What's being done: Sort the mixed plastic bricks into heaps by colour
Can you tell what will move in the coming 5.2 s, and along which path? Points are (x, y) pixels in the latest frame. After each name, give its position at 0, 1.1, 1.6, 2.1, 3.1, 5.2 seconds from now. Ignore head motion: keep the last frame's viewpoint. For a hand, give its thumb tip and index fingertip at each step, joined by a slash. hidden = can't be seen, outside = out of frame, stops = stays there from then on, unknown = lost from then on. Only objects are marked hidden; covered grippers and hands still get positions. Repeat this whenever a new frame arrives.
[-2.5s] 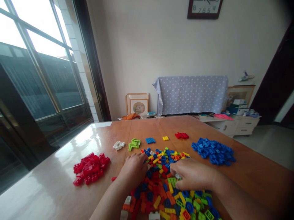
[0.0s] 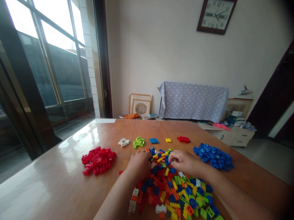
small yellow brick: (170, 163) (173, 139) (172, 140) (171, 140) (171, 140) hidden
small yellow brick: hidden hidden hidden hidden (162, 154) (168, 144)
right hand: (175, 164)/(171, 165) (172, 141)/(175, 143) (171, 139)/(173, 139) (171, 138)/(172, 139) (166, 155)/(163, 155) (169, 146)/(170, 147)

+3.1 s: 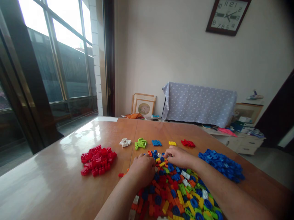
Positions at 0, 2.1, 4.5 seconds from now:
small yellow brick: (165, 158) (171, 148) (175, 148)
right hand: (169, 159)/(166, 159) (173, 150)/(174, 151) (174, 145)/(178, 148)

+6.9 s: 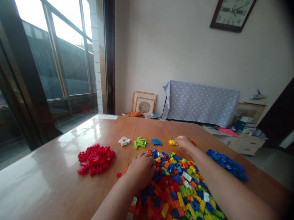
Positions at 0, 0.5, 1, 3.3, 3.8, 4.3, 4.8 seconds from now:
small yellow brick: hidden (159, 158) (159, 159) (177, 143) stops
left hand: (156, 167)/(154, 170) (155, 171)/(155, 173) (153, 169)/(155, 169) (155, 155)/(158, 152) (156, 156)/(158, 154) (155, 156)/(157, 154) (156, 158)/(158, 157)
right hand: (174, 140)/(175, 143) (164, 159)/(160, 161) (163, 161)/(162, 161) (176, 138)/(177, 139) (175, 140)/(176, 141) unknown

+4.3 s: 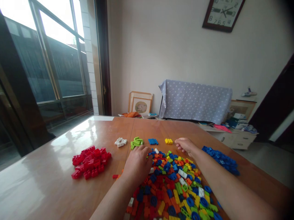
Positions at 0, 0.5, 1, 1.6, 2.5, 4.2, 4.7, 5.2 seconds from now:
small yellow brick: hidden hidden hidden hidden (189, 160) (174, 141) stops
left hand: (151, 156)/(153, 154) (152, 158)/(154, 157) (151, 156)/(153, 155) (171, 186)/(166, 163) (163, 176)/(164, 163) stops

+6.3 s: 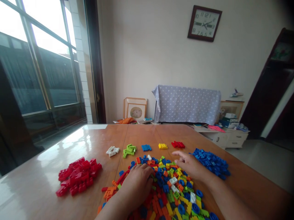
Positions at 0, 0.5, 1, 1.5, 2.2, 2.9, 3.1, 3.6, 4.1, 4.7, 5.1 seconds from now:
right hand: (177, 161)/(173, 156) (168, 170)/(161, 162) (169, 171)/(164, 169) (168, 179)/(166, 176) (173, 171)/(169, 170) (179, 163)/(176, 163) (182, 161)/(179, 161) (185, 164)/(185, 166) (175, 164)/(176, 167) (172, 165)/(172, 168) (172, 165)/(172, 168)

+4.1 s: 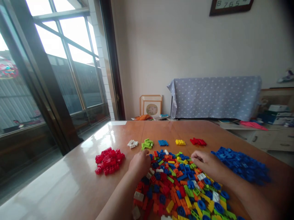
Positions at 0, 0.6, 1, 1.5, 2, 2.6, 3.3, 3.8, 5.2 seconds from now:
lime green brick: hidden hidden (159, 159) (150, 146) (144, 144) (143, 144) (145, 143) (147, 144) (149, 144)
small blue brick: hidden hidden (166, 149) (166, 149) (166, 149) (163, 145) (191, 148) (224, 167) hidden
right hand: (193, 159)/(194, 163) (189, 161)/(190, 164) (190, 160)/(190, 163) (192, 159)/(191, 161) (189, 158)/(185, 154) (167, 147)/(164, 148) (194, 146)/(194, 149) (226, 166)/(227, 168) outside/(247, 219)

